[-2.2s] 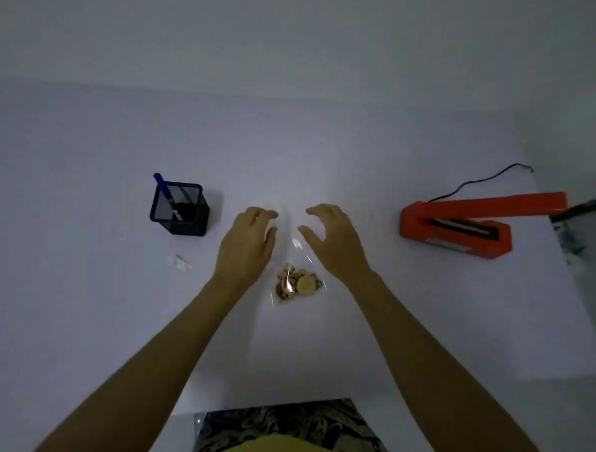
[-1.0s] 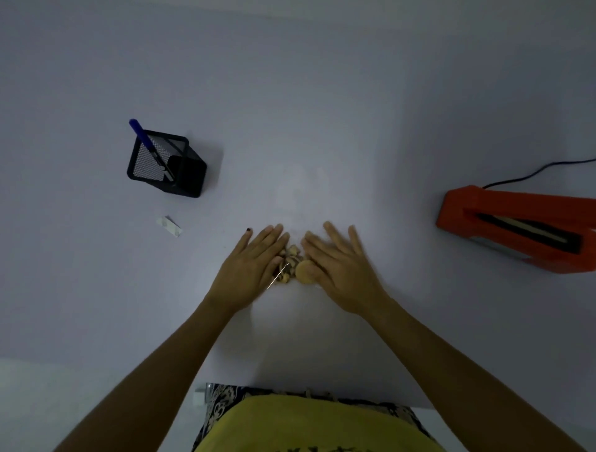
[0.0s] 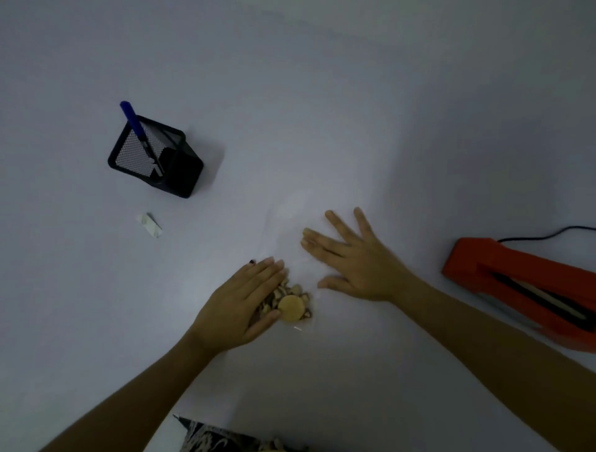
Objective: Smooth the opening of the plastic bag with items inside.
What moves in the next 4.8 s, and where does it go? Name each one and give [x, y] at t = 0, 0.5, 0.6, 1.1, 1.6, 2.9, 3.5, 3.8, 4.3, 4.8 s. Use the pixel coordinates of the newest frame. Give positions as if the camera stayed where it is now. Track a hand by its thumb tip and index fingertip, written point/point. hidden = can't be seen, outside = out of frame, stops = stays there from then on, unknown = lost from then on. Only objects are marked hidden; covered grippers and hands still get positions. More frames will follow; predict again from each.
right hand: [319, 281]/[309, 239] [296, 281]/[284, 237] [300, 267]/[284, 229] [285, 256]/[276, 217] [293, 215]/[282, 186] [313, 236]/[306, 206] [315, 298]/[308, 256] [333, 295]/[327, 258] [328, 244]/[321, 212] [292, 263]/[285, 222]

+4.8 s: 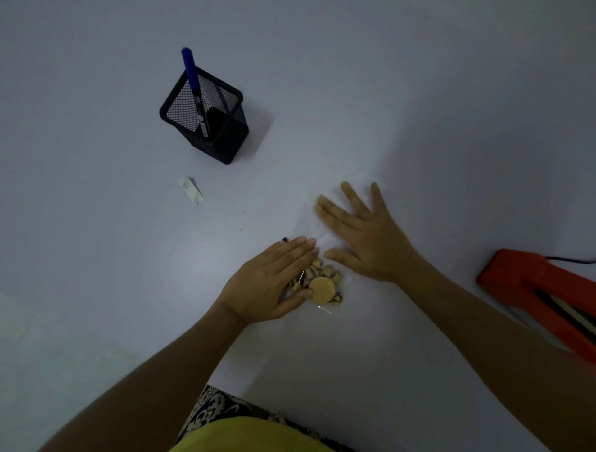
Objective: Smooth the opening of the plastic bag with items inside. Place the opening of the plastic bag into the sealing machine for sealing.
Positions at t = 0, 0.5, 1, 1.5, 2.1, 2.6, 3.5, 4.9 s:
clear plastic bag of wooden pieces: [325, 246] [331, 244] [328, 243] [328, 244] [337, 250] [337, 250] [550, 407] [550, 388]
left hand: [311, 288]/[312, 246] [310, 287]/[311, 246] [311, 286]/[311, 246] [311, 287]/[312, 246] [314, 278]/[315, 248] [329, 215]/[314, 194] [534, 362]/[533, 375] [570, 333]/[560, 344]
right hand: [326, 249]/[322, 206] [337, 192]/[341, 153] [334, 204]/[335, 171] [346, 249]/[349, 214] [355, 239]/[389, 230] [354, 256]/[359, 249] outside/[583, 419] outside/[588, 385]

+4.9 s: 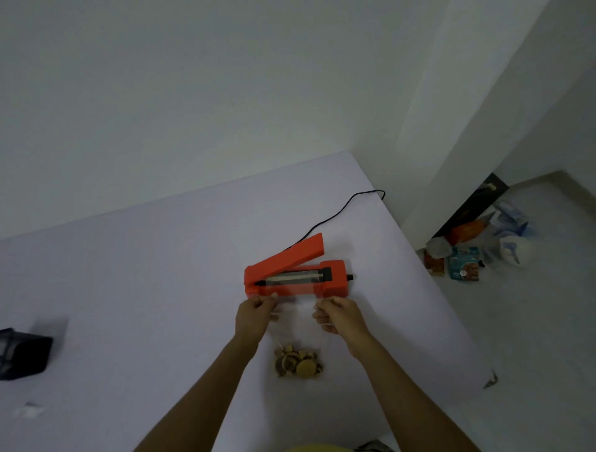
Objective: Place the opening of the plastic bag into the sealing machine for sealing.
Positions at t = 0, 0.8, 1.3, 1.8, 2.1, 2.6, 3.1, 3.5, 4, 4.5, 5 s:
left hand: [273, 294]/[278, 302] [273, 297]/[276, 305] [273, 299]/[276, 305] [272, 298]/[275, 304] [272, 298]/[276, 305] [273, 298]/[275, 304] [273, 323]/[277, 320] stops
right hand: [320, 304]/[315, 308] [317, 304]/[312, 309] [331, 277]/[330, 293] [328, 237]/[333, 248] [344, 253]/[347, 263] [343, 262]/[352, 269] [343, 262]/[356, 270] [342, 261]/[358, 270] [342, 262]/[358, 271] [342, 263]/[359, 272] [334, 243]/[339, 261]

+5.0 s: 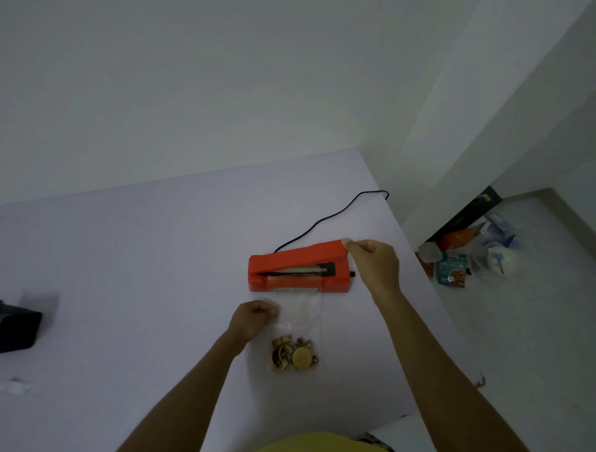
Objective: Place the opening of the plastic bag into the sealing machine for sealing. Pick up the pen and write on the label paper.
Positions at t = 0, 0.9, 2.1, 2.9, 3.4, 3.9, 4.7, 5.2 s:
clear plastic bag of wooden pieces: [295, 323] [293, 323] [294, 313] [291, 304] [297, 302] [267, 310] [169, 337] [179, 339]
orange heat sealer: [299, 268] [286, 269] [291, 270] [290, 268] stops
left hand: [271, 312]/[277, 311] [248, 290]/[246, 287] [260, 280]/[258, 259] [261, 281]/[258, 259] [264, 290]/[236, 263] [253, 335]/[254, 334] [127, 352]/[124, 361] [131, 343]/[128, 348]
right hand: [345, 239]/[350, 258] [326, 258]/[327, 273] [315, 277]/[311, 280] [306, 272]/[301, 272] [317, 283]/[312, 283] [280, 288]/[276, 287] [168, 300]/[170, 298] [180, 329]/[193, 319]

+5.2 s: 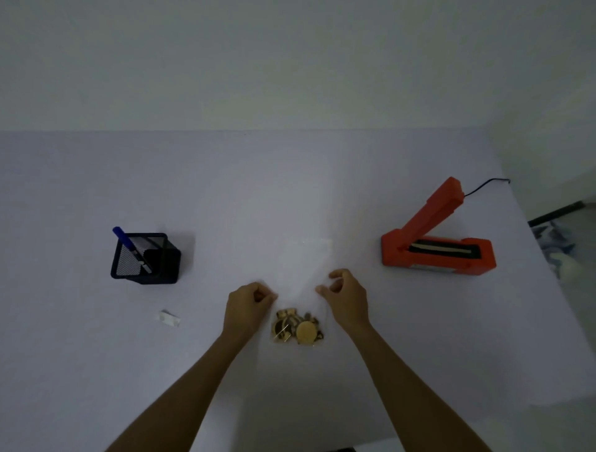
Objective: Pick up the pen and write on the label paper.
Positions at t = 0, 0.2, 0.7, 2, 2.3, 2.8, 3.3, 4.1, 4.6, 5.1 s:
blue marker pen: [132, 250] [132, 250] [132, 250] [19, 217] [41, 206] [62, 201] [161, 151] [154, 276] [183, 319] [184, 321]
small blue pen cap: hidden hidden hidden [36, 273] [7, 261] outside outside [81, 318] [92, 318] [102, 318]
left hand: [275, 293]/[272, 298] [278, 297]/[272, 300] [272, 297]/[265, 303] outside outside/[16, 195] outside/[24, 229] outside [85, 322]/[84, 317] [118, 314]/[121, 299] [166, 320]/[167, 306]
right hand: [317, 287]/[329, 279] [319, 285]/[328, 271] [302, 268]/[320, 258] outside/[15, 208] [19, 188]/[27, 203] outside/[14, 229] [100, 135]/[121, 162] [102, 279]/[110, 281] [162, 315]/[157, 324] [166, 315]/[165, 324]

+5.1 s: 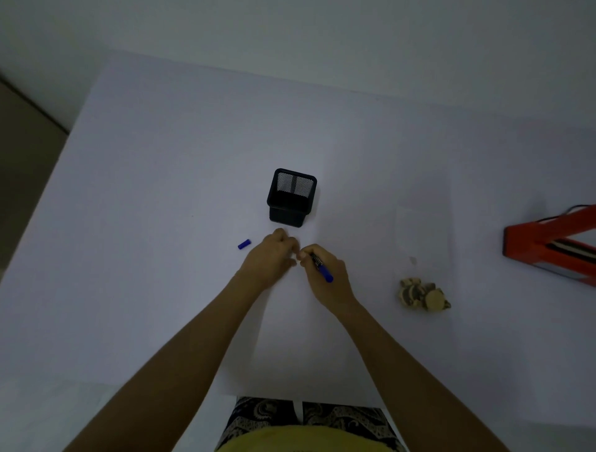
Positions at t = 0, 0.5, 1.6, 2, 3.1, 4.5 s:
blue marker pen: [318, 264] [314, 278] [301, 276] [302, 270] [318, 268] [333, 247]
small white label paper: [298, 257] [299, 260] [300, 258] [300, 257] [310, 264] [309, 261]
left hand: [295, 260]/[295, 248] [295, 255]/[295, 250] [286, 269]/[292, 256] [294, 252]/[297, 253] [304, 257]/[305, 263] [304, 281]/[306, 263]
right hand: [306, 255]/[302, 263] [304, 265]/[305, 266] [306, 264]/[304, 258] [305, 258]/[311, 255] [317, 254]/[323, 249] [307, 237]/[318, 251]

